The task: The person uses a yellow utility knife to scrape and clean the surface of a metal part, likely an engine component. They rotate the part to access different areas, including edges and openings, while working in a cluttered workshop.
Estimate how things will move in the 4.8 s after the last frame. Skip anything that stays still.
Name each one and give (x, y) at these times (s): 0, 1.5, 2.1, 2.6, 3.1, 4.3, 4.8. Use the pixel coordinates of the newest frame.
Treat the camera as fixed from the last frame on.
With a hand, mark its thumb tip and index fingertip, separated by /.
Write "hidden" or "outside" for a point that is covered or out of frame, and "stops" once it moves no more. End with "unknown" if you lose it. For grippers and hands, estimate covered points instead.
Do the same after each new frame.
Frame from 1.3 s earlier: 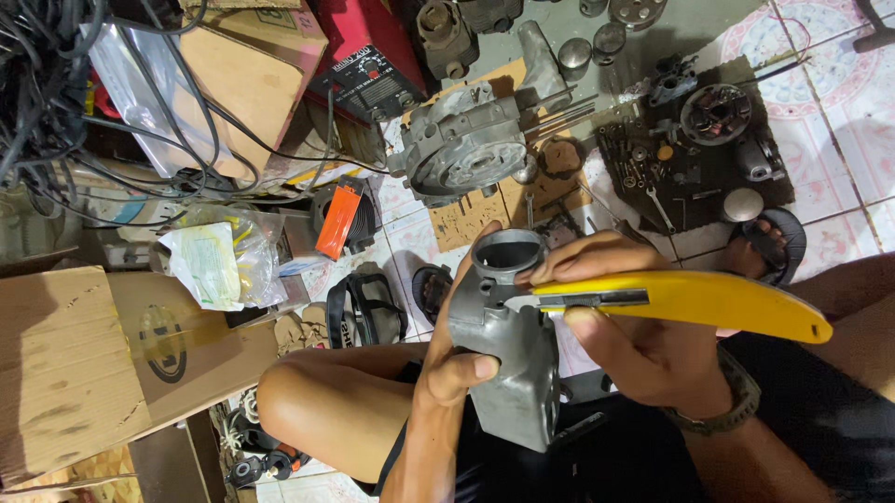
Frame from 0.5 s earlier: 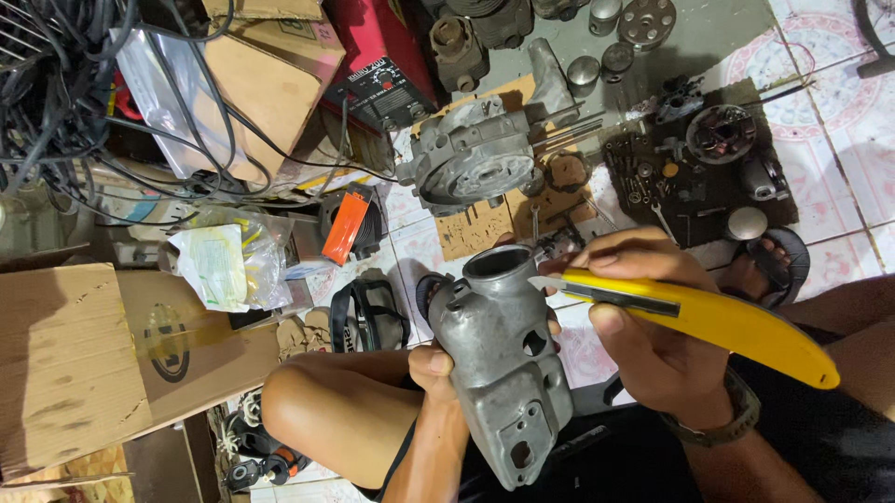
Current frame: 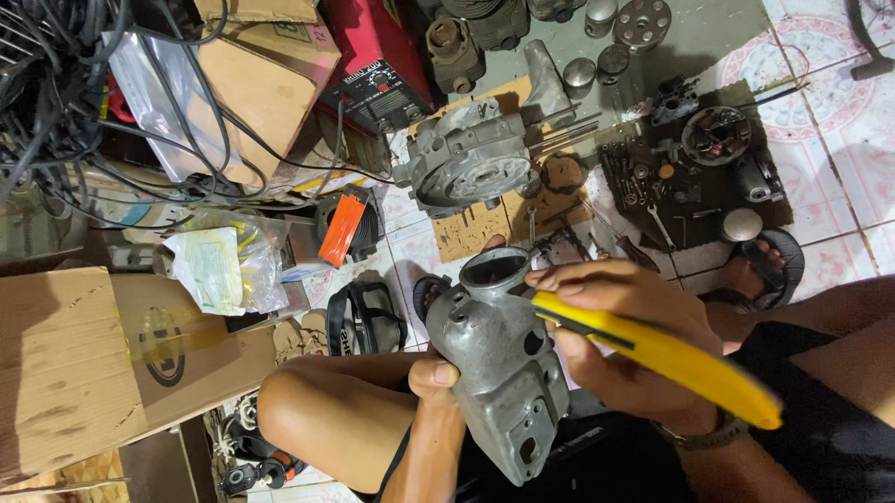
yellow utility knife: (657, 348) (636, 337) (638, 342) (646, 344) (640, 347) (651, 313) (643, 316)
grey cast metal housing: (499, 367) (502, 370) (501, 370) (503, 373) (503, 372) (512, 382) (509, 384)
left hand: (452, 376)/(506, 311) (461, 368)/(493, 301) (461, 364)/(496, 303) (463, 370)/(493, 310) (459, 369)/(493, 305) (457, 364)/(498, 328) (452, 359)/(488, 321)
right hand: (565, 337)/(562, 305) (556, 326)/(547, 300) (554, 325)/(551, 298) (561, 331)/(554, 302) (554, 333)/(550, 304) (567, 305)/(568, 271) (566, 302)/(565, 269)

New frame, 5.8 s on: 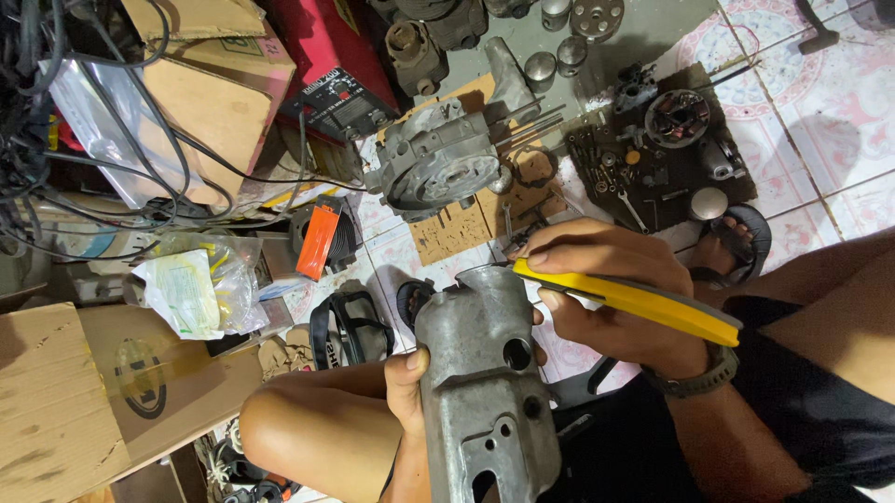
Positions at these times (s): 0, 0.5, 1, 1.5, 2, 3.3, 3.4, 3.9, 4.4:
yellow utility knife: (626, 298) (640, 297) (665, 298) (649, 344) (630, 353) (597, 339) (587, 338) (591, 313) (601, 311)
grey cast metal housing: (485, 391) (486, 395) (495, 397) (492, 398) (482, 397) (494, 395) (500, 395) (505, 391) (501, 402)
left hand: (422, 363)/(454, 338) (421, 370)/(455, 345) (443, 387)/(491, 340) (451, 398)/(481, 324) (464, 407)/(479, 274) (499, 378)/(451, 276) (506, 379)/(458, 275) (510, 367)/(459, 273) (470, 389)/(468, 267)
right hand: (541, 295)/(537, 275) (549, 304)/(544, 275) (567, 310)/(559, 285) (545, 340)/(542, 308) (536, 339)/(525, 312) (523, 333)/(502, 305) (523, 335)/(499, 306) (527, 322)/(505, 287) (528, 313)/(510, 288)

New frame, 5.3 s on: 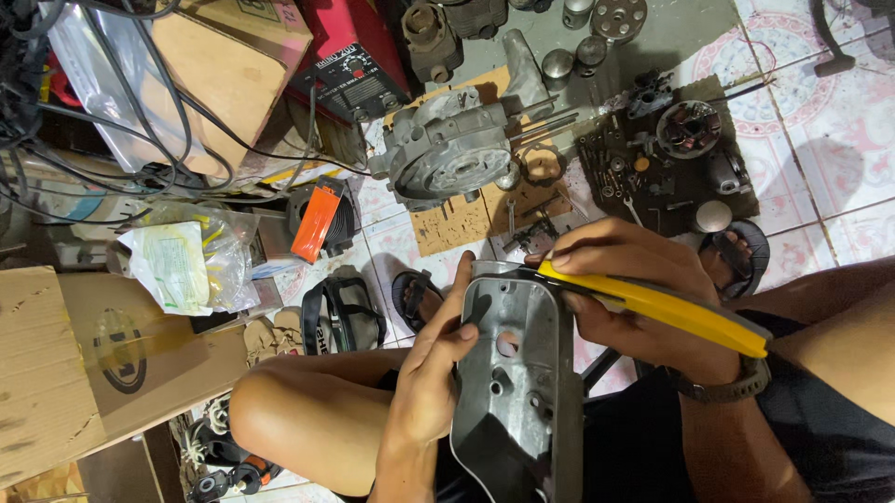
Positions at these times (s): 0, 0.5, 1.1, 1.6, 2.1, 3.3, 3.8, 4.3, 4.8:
yellow utility knife: (653, 303) (670, 316) (689, 338) (691, 329) (623, 383) (621, 364) (607, 373) (602, 369) (625, 368)
grey cast metal housing: (515, 391) (514, 396) (522, 402) (529, 385) (528, 369) (526, 359) stops
left hand: (471, 340)/(472, 271) (476, 341)/(468, 268) (476, 356)/(469, 274) (482, 353)/(461, 281) (478, 340)/(453, 267) (477, 329)/(454, 256) stops
right hand: (565, 307)/(557, 277) (569, 313)/(565, 280) (585, 333)/(584, 299) (589, 328)/(593, 289) (545, 360)/(561, 321) (539, 347)/(550, 310) (533, 352)/(542, 316) (526, 347)/(536, 313) (545, 342)/(550, 310)

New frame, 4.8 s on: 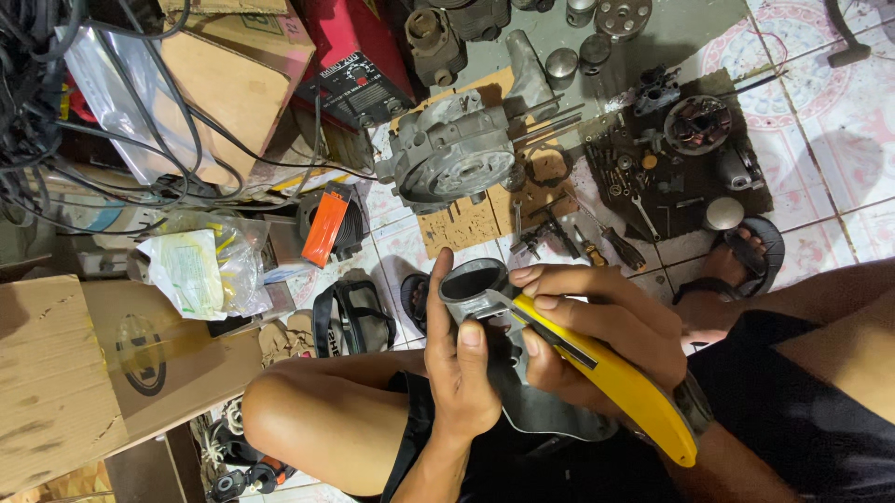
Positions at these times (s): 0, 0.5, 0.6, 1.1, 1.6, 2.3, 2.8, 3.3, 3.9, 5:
yellow utility knife: (610, 372) (612, 370) (605, 376) (648, 361) (659, 322) (590, 301) (665, 290) (647, 315) (622, 336) (595, 396)
grey cast metal housing: (513, 363) (516, 364) (514, 366) (525, 375) (528, 400) (504, 391) (523, 343) (419, 317) (330, 269) (324, 296)
left hand: (468, 335)/(444, 264) (471, 333)/(446, 263) (471, 336)/(446, 265) (470, 348)/(450, 267) (467, 323)/(495, 272) (446, 299)/(481, 275) (477, 311)/(499, 273) (449, 315)/(482, 304) (320, 342)/(400, 243) (353, 363)/(436, 268)
right hand: (531, 346)/(537, 315) (529, 345)/(537, 314) (525, 353)/(531, 320) (564, 336)/(574, 302) (567, 320)/(571, 280) (539, 317)/(528, 266) (633, 246)/(627, 224) (602, 267)/(608, 231) (564, 337)/(542, 317) (494, 350)/(501, 341)

